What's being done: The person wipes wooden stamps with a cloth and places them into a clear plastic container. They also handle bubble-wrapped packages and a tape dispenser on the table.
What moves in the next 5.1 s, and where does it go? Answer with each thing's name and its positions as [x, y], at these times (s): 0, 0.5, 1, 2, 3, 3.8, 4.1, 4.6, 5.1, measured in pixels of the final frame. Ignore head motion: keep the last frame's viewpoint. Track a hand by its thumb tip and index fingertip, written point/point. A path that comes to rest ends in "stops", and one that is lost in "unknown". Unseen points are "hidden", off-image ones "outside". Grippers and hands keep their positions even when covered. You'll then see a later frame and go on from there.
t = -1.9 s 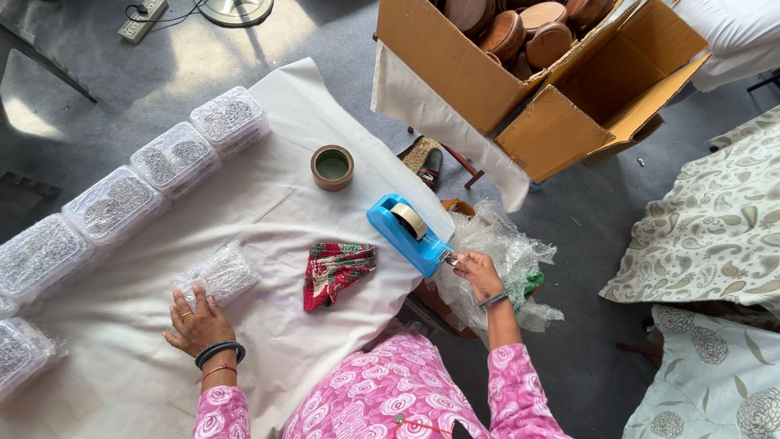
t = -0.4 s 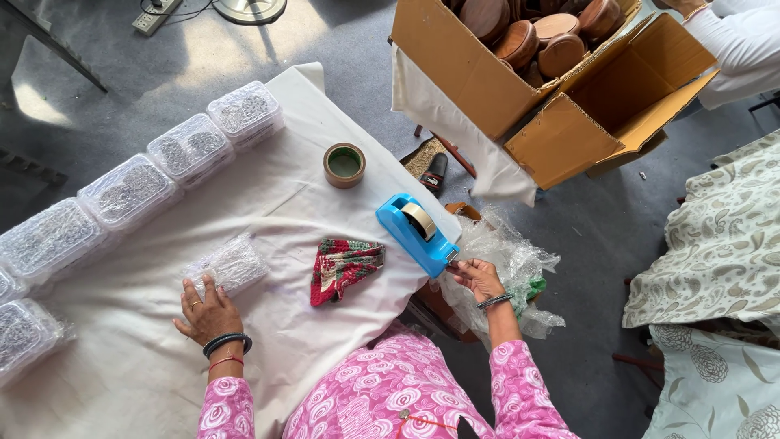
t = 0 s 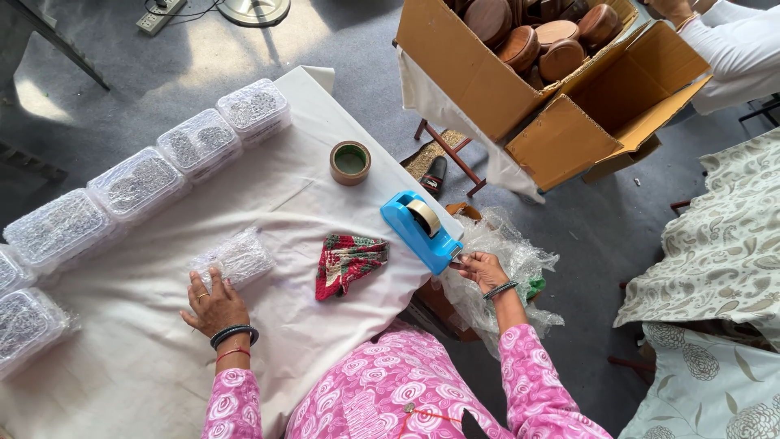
wrapped clear plastic container of stamps: [234, 261] [228, 275] [231, 280] [217, 280] [242, 271] [249, 283] [254, 282] [252, 283] [225, 302]
strip of clear tape: [455, 257] [366, 267] [251, 280] [226, 268] hidden hidden hidden hidden hidden
left hand: [228, 282]/[214, 267] [224, 293]/[209, 277] [231, 293]/[216, 280] [225, 295]/[213, 275] [217, 289]/[203, 280] [234, 309]/[223, 314] [240, 303]/[232, 306] [237, 293]/[228, 305] [207, 318]/[202, 310]
right hand: [463, 257]/[462, 258] [463, 290]/[469, 288] [249, 284]/[256, 285] [225, 270]/[238, 263] [275, 242]/[287, 233] [290, 274]/[285, 261] [274, 280]/[283, 264] [277, 278]/[279, 265] [249, 292]/[254, 294]

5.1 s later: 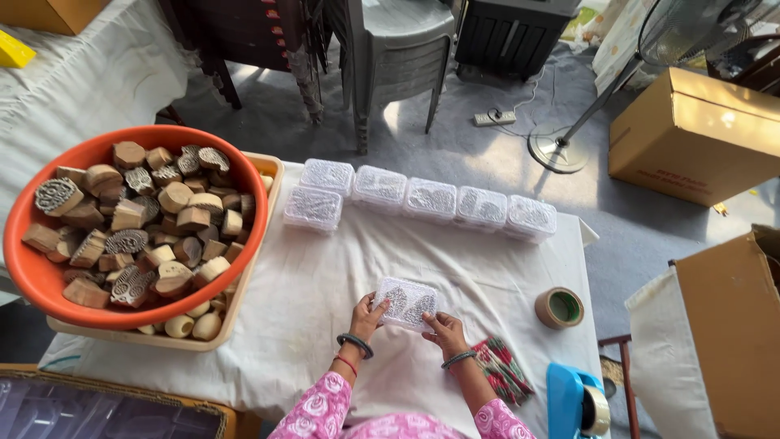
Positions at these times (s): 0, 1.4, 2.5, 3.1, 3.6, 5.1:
wrapped clear plastic container of stamps: [406, 304] [369, 213] [364, 223] stops
red and green patterned cloth: [500, 370] [500, 370] [500, 370] [500, 370] hidden [480, 367]
left hand: [388, 301]/[384, 292] [380, 341]/[387, 355] [377, 342]/[384, 352] [281, 279]/[282, 271] [115, 248]/[84, 238] [400, 291]/[426, 298]
right hand: [426, 314]/[421, 317] [375, 245]/[381, 218] [424, 336]/[429, 311] [435, 341]/[442, 319] [435, 336]/[441, 318] [473, 362]/[475, 347]

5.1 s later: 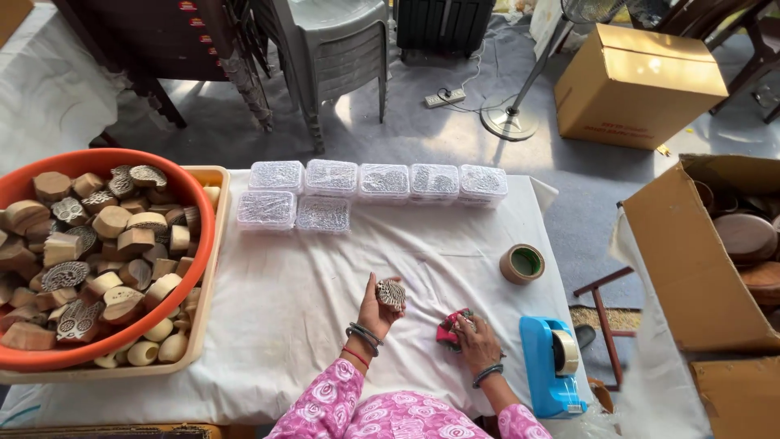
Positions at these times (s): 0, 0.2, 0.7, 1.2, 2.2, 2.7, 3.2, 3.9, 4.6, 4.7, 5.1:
red and green patterned cloth: [458, 330] [453, 308] [394, 274] [395, 288] [409, 303] [421, 292] [416, 288] [426, 291] [431, 304] [442, 294] [425, 297]
carved wooden stamp: [390, 294] [391, 296] [397, 294] [398, 294] [396, 279] [409, 281] [403, 278] [403, 282] [397, 280] [403, 280] [404, 281]
left hand: [372, 274]/[399, 276] [369, 274]/[402, 286] [386, 266]/[404, 277] [395, 268]/[406, 269] [381, 269]/[395, 264] [402, 278]/[399, 278] [401, 279]/[405, 274] [407, 288]/[398, 275] [402, 283]/[389, 273] [399, 282]/[392, 271] [406, 288]/[399, 271]
right hand: [457, 330]/[457, 315] [466, 307]/[469, 296] [408, 271]/[408, 260] [412, 293]/[410, 278] [417, 306]/[418, 292] [422, 294]/[428, 284] [425, 284]/[424, 268] [413, 294]/[419, 273] [423, 307]/[429, 292] [431, 295]/[441, 281] [421, 303]/[423, 277]

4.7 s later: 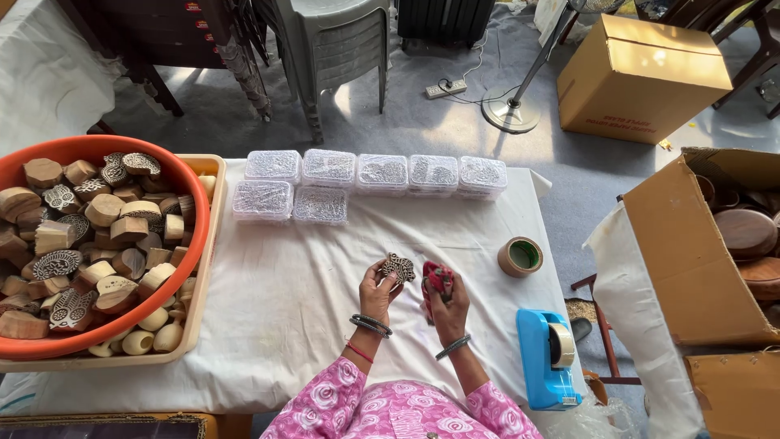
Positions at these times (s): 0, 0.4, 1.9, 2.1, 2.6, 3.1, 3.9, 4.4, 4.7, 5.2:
red and green patterned cloth: [436, 283] [419, 285] [428, 303] [425, 299] [424, 295] [436, 288] [418, 285] [418, 305] [432, 304] [421, 298]
carved wooden stamp: [397, 270] [398, 271] [415, 276] [403, 273] [397, 269] [401, 269] [401, 273] [409, 280] [410, 284] [404, 277]
left hand: [393, 272]/[387, 261] [400, 278]/[393, 261] [408, 281]/[408, 266] [403, 283]/[384, 257] [392, 272]/[392, 262] [392, 270]/[399, 266] [401, 276]/[392, 269] [404, 281]/[393, 274] [411, 285]/[406, 273] [406, 285]/[397, 272]
right hand: [425, 285]/[435, 270] [415, 293]/[417, 266] [434, 272]/[434, 266] [438, 279]/[438, 267] [421, 300]/[422, 279] [441, 286]/[437, 269] [418, 285]/[421, 265] [424, 287]/[426, 276] [431, 285]/[433, 280] [423, 297]/[421, 278]

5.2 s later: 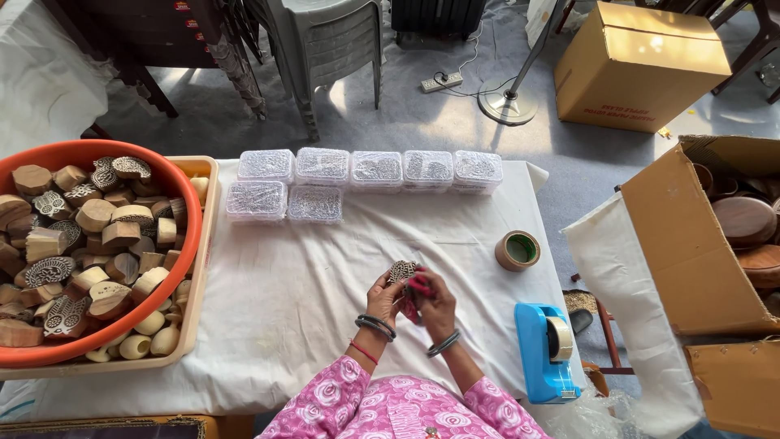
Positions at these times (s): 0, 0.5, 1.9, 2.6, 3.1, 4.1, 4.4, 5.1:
red and green patterned cloth: [418, 294] [425, 279] [424, 302] [429, 299] [424, 295] [416, 292] [406, 314] [415, 306]
carved wooden stamp: [401, 273] [401, 270] [398, 272] [403, 269] [413, 280] [400, 266] [398, 267] [409, 288]
left hand: [403, 281]/[394, 268] [396, 274]/[396, 267] [413, 288]/[390, 256] [417, 287]/[401, 255] [406, 276]/[403, 269] [395, 268]/[388, 253] [393, 269]/[386, 253] [408, 273]/[403, 271]
right hand: [419, 293]/[418, 274] [430, 275]/[430, 260] [437, 287]/[428, 271] [438, 287]/[436, 273] [423, 282]/[424, 278] [418, 299]/[417, 283] [413, 313]/[405, 300] [418, 283]/[413, 273]

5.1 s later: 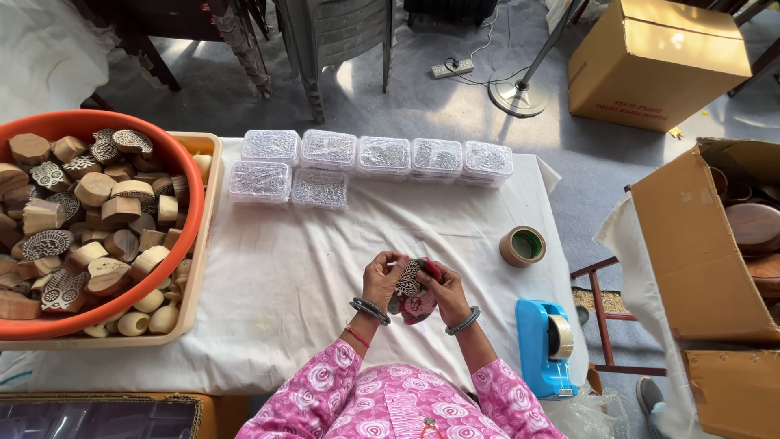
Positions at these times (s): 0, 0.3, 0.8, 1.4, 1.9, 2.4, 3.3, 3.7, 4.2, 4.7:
red and green patterned cloth: [417, 296] [423, 294] [423, 282] [441, 284] [418, 272] [431, 291] [440, 304] [440, 304] [440, 304] [440, 311]
carved wooden stamp: [411, 278] [418, 269] [410, 267] [413, 265] [406, 273] [420, 291] [411, 268] [411, 270] [452, 239] [458, 245]
left hand: [411, 263]/[405, 261] [410, 273]/[407, 261] [399, 266]/[400, 259] [406, 276]/[395, 251] [411, 283]/[392, 257] [412, 293]/[407, 258] [401, 275]/[397, 265] [400, 277]/[397, 266] [381, 317]/[384, 314] [363, 339]/[369, 340]
right hand: [421, 274]/[416, 264] [432, 265]/[429, 259] [438, 276]/[426, 264] [454, 276]/[449, 263] [428, 276]/[420, 261] [438, 278]/[425, 270] [429, 279]/[423, 272] [427, 278]/[423, 272] [462, 244]/[461, 247] [426, 308]/[437, 285]

